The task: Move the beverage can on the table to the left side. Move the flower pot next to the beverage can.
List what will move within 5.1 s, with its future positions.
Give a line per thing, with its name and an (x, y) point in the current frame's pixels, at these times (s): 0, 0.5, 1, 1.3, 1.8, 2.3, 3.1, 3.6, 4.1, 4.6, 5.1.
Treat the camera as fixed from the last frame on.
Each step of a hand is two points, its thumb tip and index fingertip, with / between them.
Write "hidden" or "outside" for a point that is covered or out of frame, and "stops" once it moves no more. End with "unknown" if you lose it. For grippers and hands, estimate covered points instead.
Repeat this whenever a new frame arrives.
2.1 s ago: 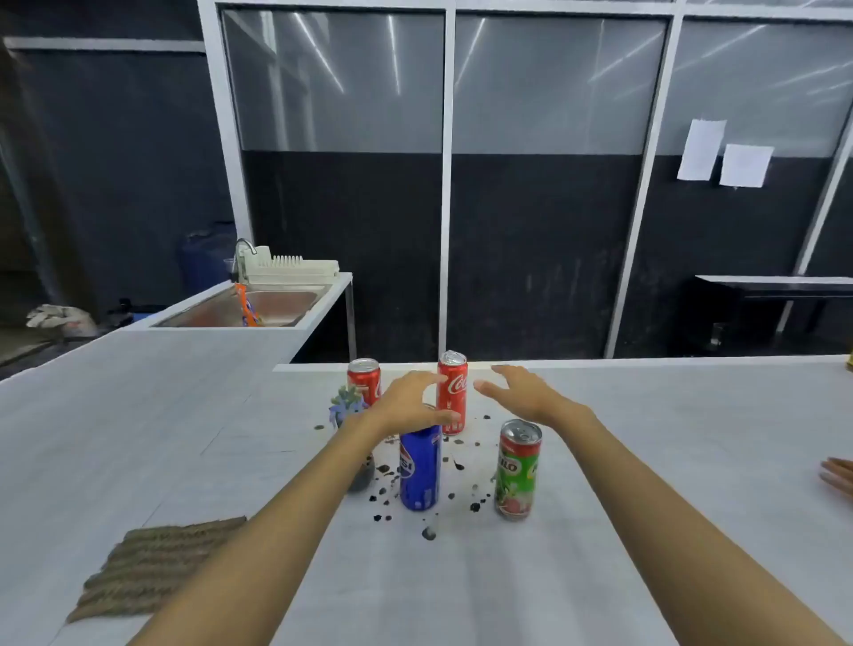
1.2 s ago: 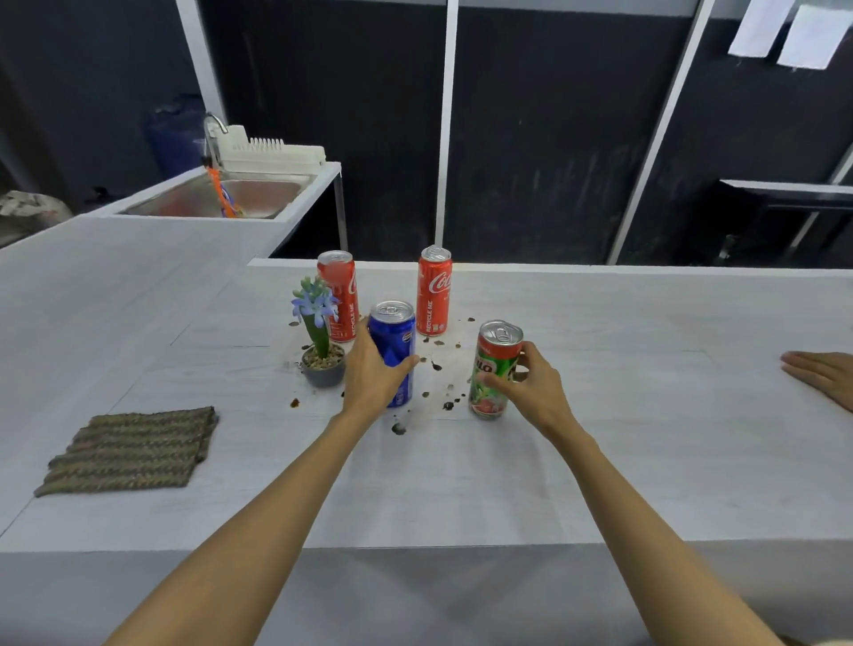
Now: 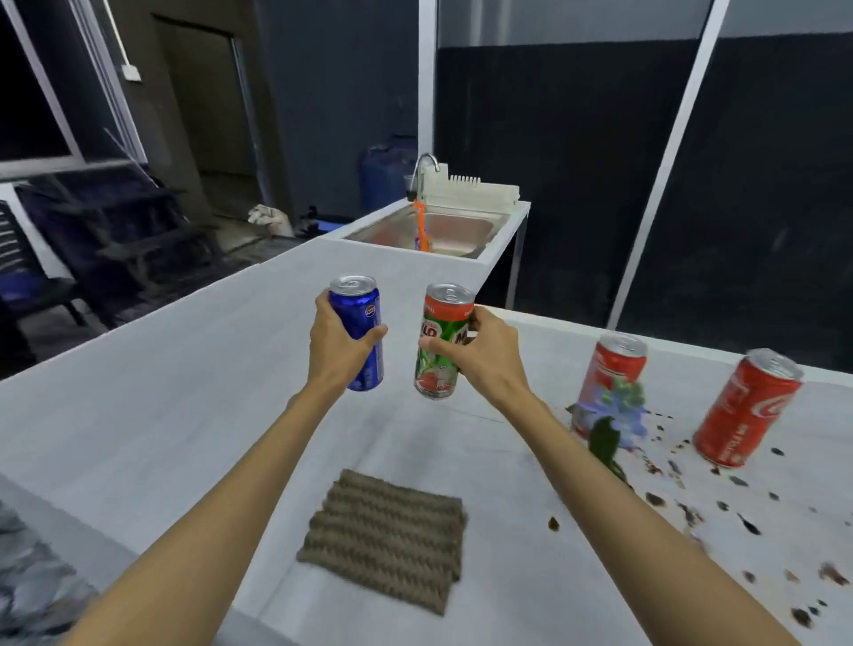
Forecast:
blue Pepsi can: (359, 330) (336, 322) (337, 311) stops
green Milo can: (443, 341) (398, 322) stops
red Coca-Cola can: (609, 382) (609, 382) (609, 382) (609, 382) (609, 382) (608, 386) (459, 313) (338, 340) (335, 358) stops
red Coca-Cola can: (746, 409) (746, 409) (746, 409) (746, 409) (746, 409) (741, 408) (570, 278) (407, 341) (400, 361) stops
left hand: (385, 325)/(340, 288) (355, 322)/(325, 293) (371, 283)/(330, 249) (505, 240)/(501, 223) (658, 336)/(620, 297) (631, 371)/(605, 335) (470, 276)/(459, 249) (353, 312)/(347, 283) (349, 335)/(339, 295) (404, 389)/(385, 346) (473, 542)/(448, 476)
right hand: (419, 337)/(449, 310) (383, 324)/(411, 306) (403, 346)/(439, 316) (530, 291)/(552, 270) (731, 356)/(805, 325) (729, 382)/(766, 368) (557, 246)/(588, 229) (387, 318)/(418, 303) (378, 340)/(413, 317) (431, 419)/(452, 391) (594, 506)/(624, 491)

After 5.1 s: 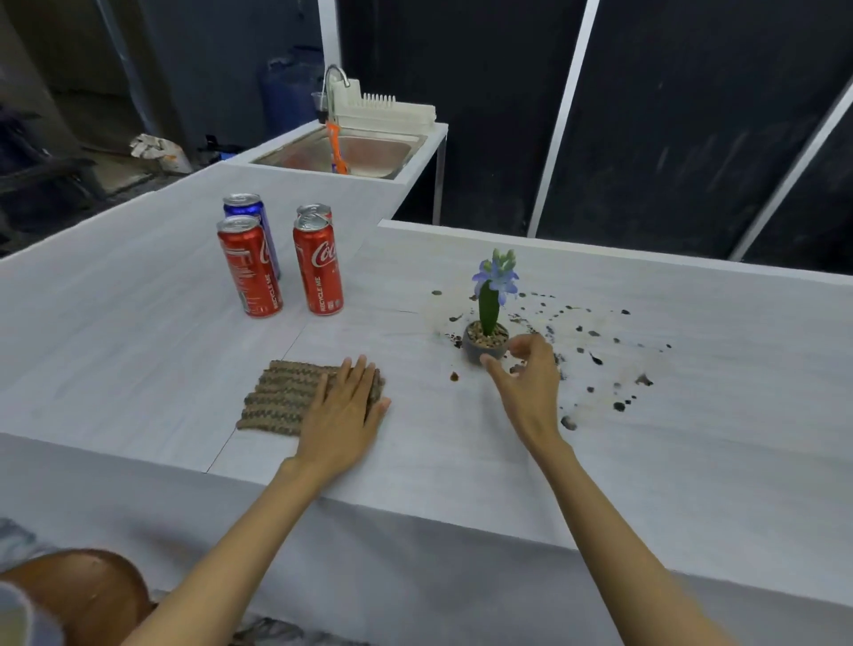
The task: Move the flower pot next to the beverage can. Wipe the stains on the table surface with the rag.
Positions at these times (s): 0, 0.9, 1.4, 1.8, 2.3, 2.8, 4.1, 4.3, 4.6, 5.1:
small pot with blue flower: (489, 314) (383, 291) (285, 297) stops
olive-brown knitted rag: (304, 398) (304, 398) (304, 398) (297, 398) (369, 435) (400, 439) (652, 424) (615, 372) (647, 406) (574, 391)
left hand: (389, 393)/(368, 354) (287, 377)/(271, 345) (215, 378)/(225, 342) (220, 378)/(248, 342) (300, 396)/(312, 363) (356, 387)/(368, 353) (472, 400)/(457, 363) (465, 399)/(457, 363) (463, 399)/(454, 367) (475, 394)/(464, 360)
right hand: (483, 355)/(506, 342) (356, 319)/(398, 288) (259, 333)/(304, 305) (269, 363)/(294, 361) (319, 445)/(346, 391) (364, 440)/(393, 401) (628, 432)/(632, 393) (583, 376)/(591, 348) (625, 415)/(622, 376) (552, 400)/(549, 363)

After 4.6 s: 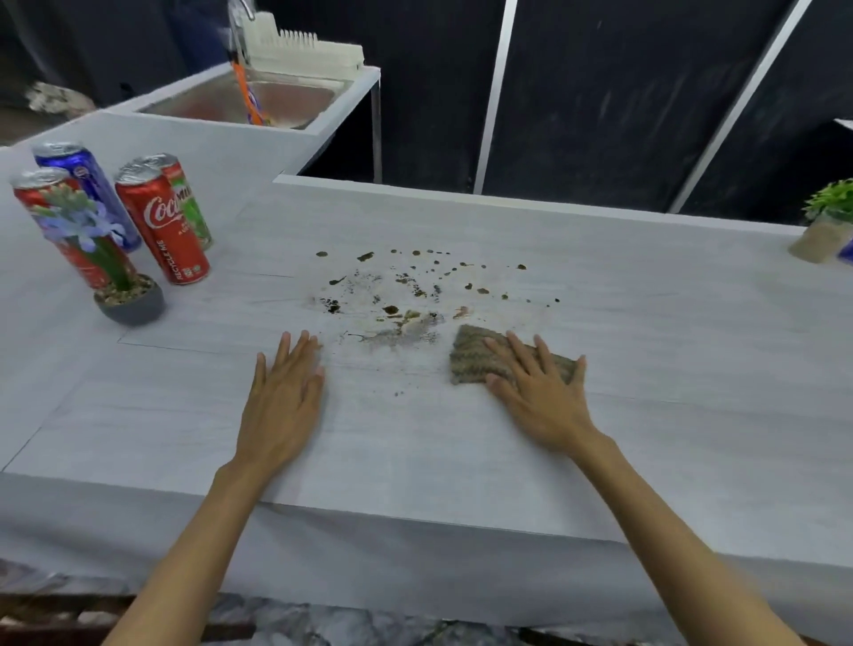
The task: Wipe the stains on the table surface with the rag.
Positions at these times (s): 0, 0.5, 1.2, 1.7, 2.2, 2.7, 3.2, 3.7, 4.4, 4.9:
olive-brown knitted rag: (510, 361) (441, 353) (537, 326) (496, 317) (492, 327) (449, 306) (454, 263) (490, 257) (420, 278) (425, 284)
left hand: (317, 366)/(314, 332) (330, 360)/(324, 323) (352, 327)/(339, 296) (351, 321)/(334, 291) (340, 322)/(328, 290) (341, 321)/(322, 289) (340, 319)/(321, 288) (339, 321)/(322, 289) (269, 318)/(264, 290) (265, 320)/(267, 291)
right hand: (492, 372)/(493, 331) (418, 361)/(420, 322) (517, 328)/(522, 297) (482, 319)/(481, 286) (479, 332)/(476, 295) (441, 312)/(435, 280) (434, 266)/(439, 242) (471, 259)/(478, 239) (398, 285)/(402, 259) (390, 291)/(401, 266)

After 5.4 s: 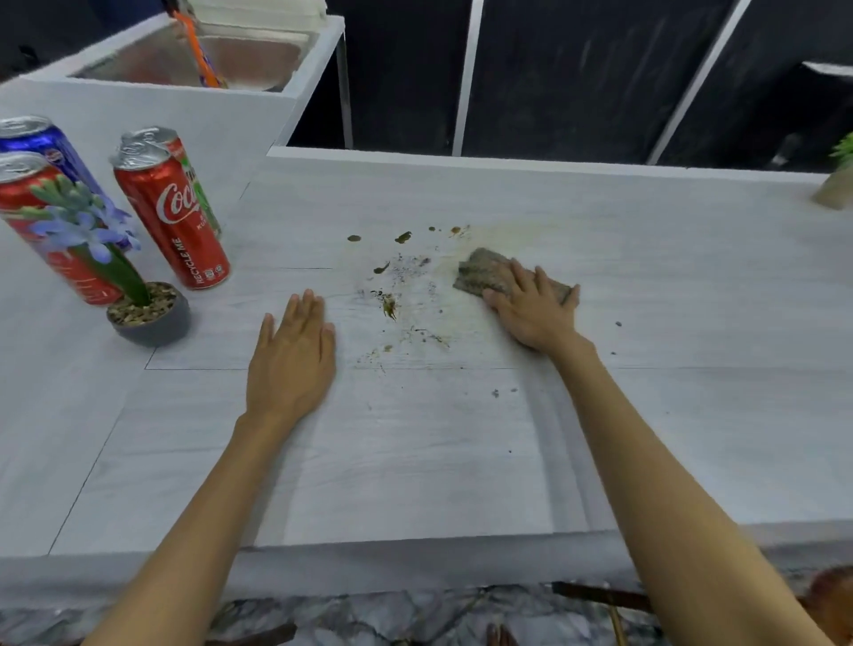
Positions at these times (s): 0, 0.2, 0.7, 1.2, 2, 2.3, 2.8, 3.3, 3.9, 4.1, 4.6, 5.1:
olive-brown knitted rag: (512, 282) (445, 342) (442, 357) (450, 343) (534, 323) (429, 299) (437, 290) (452, 299) (433, 292) (356, 337) (417, 242) (463, 229)
left hand: (325, 325)/(313, 291) (325, 325)/(314, 293) (326, 326)/(316, 294) (331, 333)/(323, 299) (324, 337)/(325, 303) (317, 339)/(321, 305) (287, 309)/(299, 278) (272, 308)/(290, 275) (275, 306)/(291, 272) (277, 306)/(295, 273) (296, 263)/(304, 237) (307, 260)/(309, 235)
right hand: (487, 291)/(496, 261) (429, 362)/(424, 316) (421, 378)/(419, 327) (428, 363)/(428, 315) (517, 334)/(512, 295) (404, 316)/(406, 277) (412, 300)/(421, 268) (422, 303)/(443, 273) (399, 298)/(425, 269) (323, 352)/(347, 305) (392, 253)/(405, 226) (442, 235)/(454, 212)

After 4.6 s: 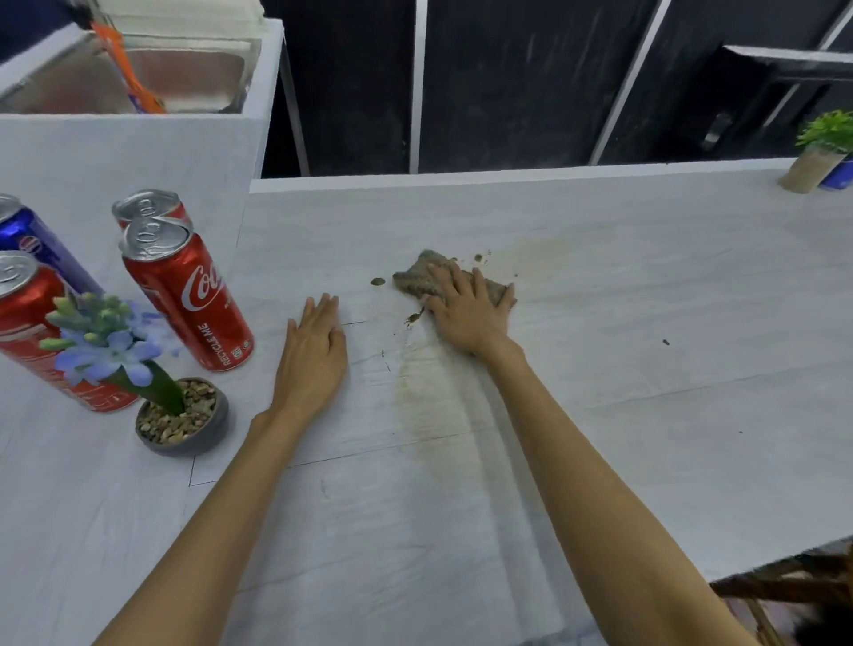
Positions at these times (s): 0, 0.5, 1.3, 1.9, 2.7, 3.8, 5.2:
olive-brown knitted rag: (450, 280) (489, 257) (421, 268) (390, 245) (406, 330) (380, 295) (456, 393)
left hand: (332, 325)/(332, 292) (341, 317)/(334, 287) (339, 317)/(332, 286) (309, 332)/(300, 299) (304, 333)/(298, 302) (308, 331)/(301, 301) (308, 342)/(306, 309)
right hand: (427, 295)/(432, 262) (471, 266)/(475, 239) (411, 286)/(399, 253) (377, 257)/(365, 234) (399, 353)/(375, 314) (372, 310)/(355, 282) (463, 422)/(428, 376)

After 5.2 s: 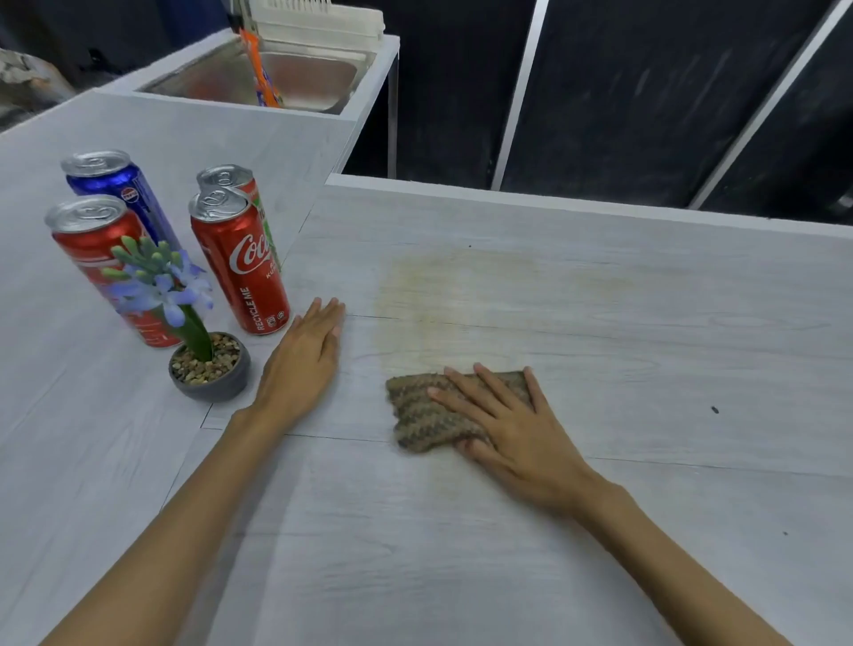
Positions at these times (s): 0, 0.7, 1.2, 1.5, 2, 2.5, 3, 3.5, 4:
olive-brown knitted rag: (457, 406) (498, 474) (431, 551) (604, 439) (825, 483) (698, 452) (590, 473) (476, 269) (489, 240)
left hand: (334, 325)/(342, 295) (308, 421)/(315, 376) (313, 428)/(322, 380) (430, 461)/(430, 401) (541, 439)/(527, 384) (558, 433)/(530, 374) (477, 391)/(462, 348) (389, 320)/(385, 288) (385, 307)/(375, 273)
right hand: (457, 436)/(434, 382) (494, 493)/(488, 427) (407, 595)/(413, 497) (564, 444)/(586, 401) (789, 484)/(807, 443) (682, 470)/(671, 413) (572, 510)/(545, 440) (452, 281)/(460, 254) (471, 245)/(480, 225)

